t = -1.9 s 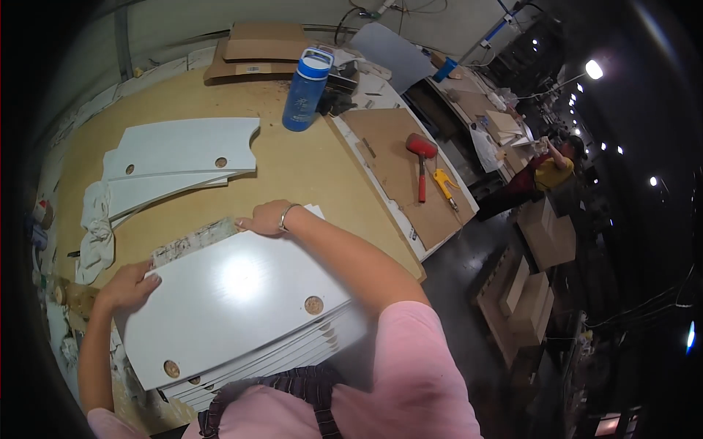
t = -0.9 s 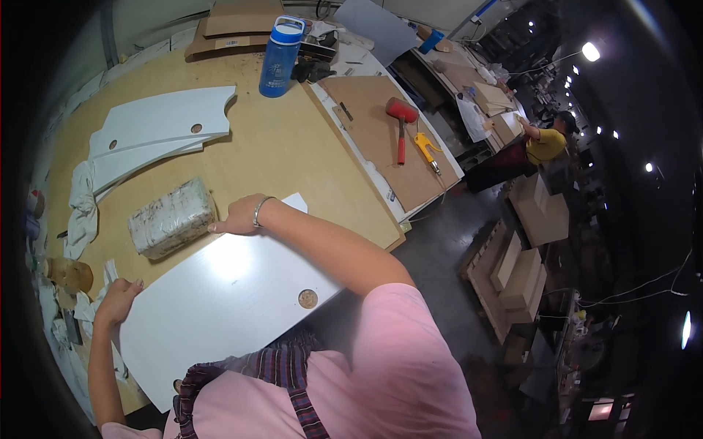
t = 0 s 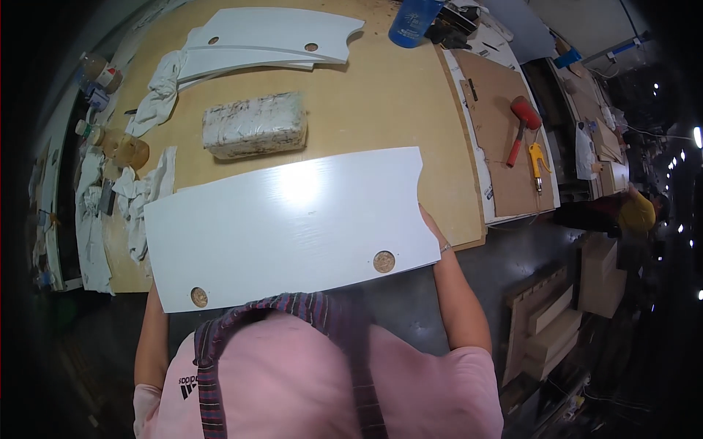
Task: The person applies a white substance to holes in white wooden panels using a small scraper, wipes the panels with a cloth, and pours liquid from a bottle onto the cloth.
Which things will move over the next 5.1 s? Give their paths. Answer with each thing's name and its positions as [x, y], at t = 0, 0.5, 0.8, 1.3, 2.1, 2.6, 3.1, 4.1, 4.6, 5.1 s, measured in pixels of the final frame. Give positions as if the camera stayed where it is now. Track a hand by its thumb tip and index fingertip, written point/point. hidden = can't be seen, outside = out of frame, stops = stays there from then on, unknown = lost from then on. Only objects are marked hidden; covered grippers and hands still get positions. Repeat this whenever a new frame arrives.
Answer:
stack of white wooden panels: [291, 228] [280, 235] [291, 225] [288, 245] [298, 243] [286, 251] [280, 232] [282, 222] [283, 232] [289, 236]
white wiping cloth: [141, 198] [141, 198] [124, 207] [190, 191] [271, 176] [292, 169] [231, 141] stops
small dark scraper blade: hidden hidden [166, 253] hidden hidden hidden hidden hidden [181, 187] [304, 216]
left hand: [164, 230]/[179, 230] [160, 237]/[168, 236] [161, 214]/[155, 206] [261, 233]/[263, 227] [296, 227]/[290, 215] [345, 224]/[343, 213] [168, 133]/[165, 137] [164, 239]/[163, 235] [177, 203]/[181, 188] [295, 213]/[296, 210]
right hand: [409, 200]/[394, 200] [417, 227]/[403, 221] [448, 241]/[434, 229] [410, 215]/[424, 220] [396, 216]/[418, 233] [396, 214]/[418, 230] [410, 216]/[423, 220] [420, 207]/[436, 225] [413, 211]/[428, 228] [403, 213]/[422, 234]

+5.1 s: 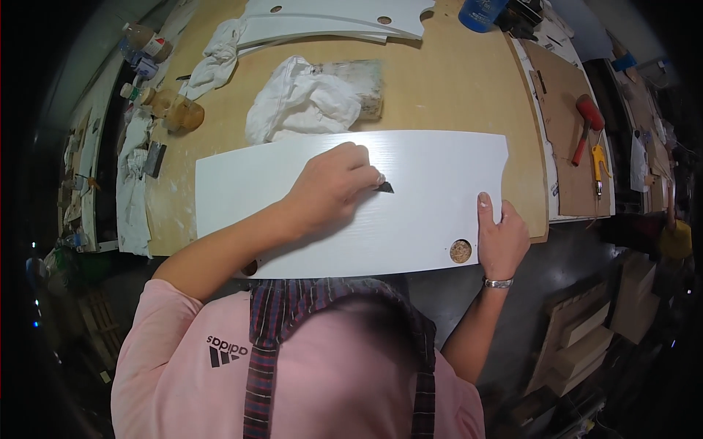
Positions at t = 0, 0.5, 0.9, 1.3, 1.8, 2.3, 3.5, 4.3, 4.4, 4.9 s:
white wiping cloth: [299, 102] [299, 102] [299, 102] [299, 102] [299, 102] [299, 102] [299, 102] [223, 138] [225, 139] [205, 164]
small dark scraper blade: [383, 187] [382, 186] [384, 185] [384, 198] [382, 198] [376, 207] hidden hidden hidden hidden
left hand: [373, 183]/[374, 179] [367, 183]/[368, 180] [366, 195]/[367, 193] [366, 200]/[370, 198] [367, 198]/[365, 195] [360, 206]/[362, 201] [234, 114]/[229, 116] [167, 158]/[170, 137] [169, 161]/[173, 142] [164, 173]/[171, 156]
right hand: [482, 196]/[497, 222] [479, 196]/[495, 219] [480, 196]/[495, 218] [479, 196]/[495, 220] [479, 195]/[494, 220] [480, 196]/[495, 220] [490, 198]/[501, 208] [202, 113]/[196, 114] [204, 113]/[201, 114] [198, 108]/[205, 77]

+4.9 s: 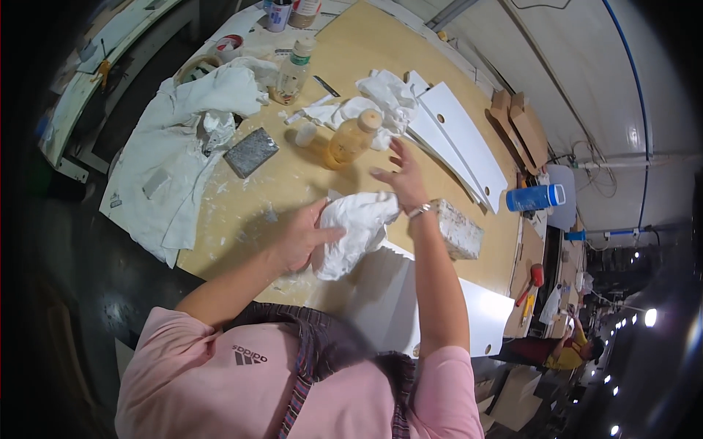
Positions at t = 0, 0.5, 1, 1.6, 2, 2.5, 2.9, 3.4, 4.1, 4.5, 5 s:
stack of white wooden panels: [423, 307] [423, 307] [423, 307] [423, 307] [423, 307] [423, 307] [403, 297] [412, 286] [406, 304] [416, 284] [442, 293]
white wiping cloth: [351, 228] [338, 209] [351, 218] [349, 224] [333, 221] [358, 233] [433, 254] [394, 177] [471, 299] [476, 317] [500, 265]
plastic bottle of amber liquid: [351, 139] [383, 144] [423, 185] [419, 183] [393, 144] [386, 148] stops
left hand: [344, 227]/[349, 209] [323, 198]/[332, 178] [340, 205]/[351, 186] [338, 212]/[351, 194] [318, 216]/[334, 195] [349, 247]/[367, 228] [466, 310]/[484, 311] [477, 183]/[476, 184] [473, 323]/[482, 316] [477, 340]/[484, 335] [510, 302]/[504, 294]
right hand: [375, 170]/[392, 143] [380, 165]/[389, 126] [425, 192]/[416, 164] [422, 187]/[413, 169] [381, 159]/[398, 134] [506, 272]/[512, 264] [498, 332]/[498, 333] [492, 333]/[493, 332] stops

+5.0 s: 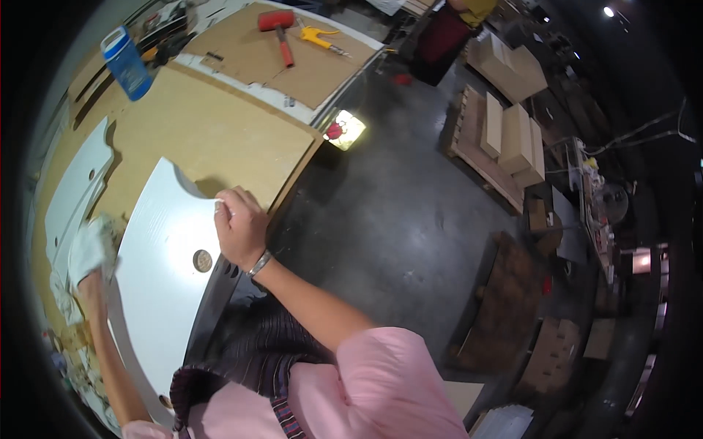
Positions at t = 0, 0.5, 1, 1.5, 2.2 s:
stack of white wooden panels: [163, 280] [152, 278] [152, 278] [190, 268] [189, 280]
white wiping cloth: [90, 250] [79, 246] [74, 298] [77, 345] [102, 365]
left hand: [121, 230]/[123, 225] [87, 241]/[85, 229] [95, 299]/[95, 294] [52, 316]/[48, 308] [105, 353]/[115, 331]
right hand: [227, 201]/[226, 197] [211, 204]/[210, 200] [218, 197]/[217, 194] [262, 166]/[256, 159] [235, 318]/[233, 315]

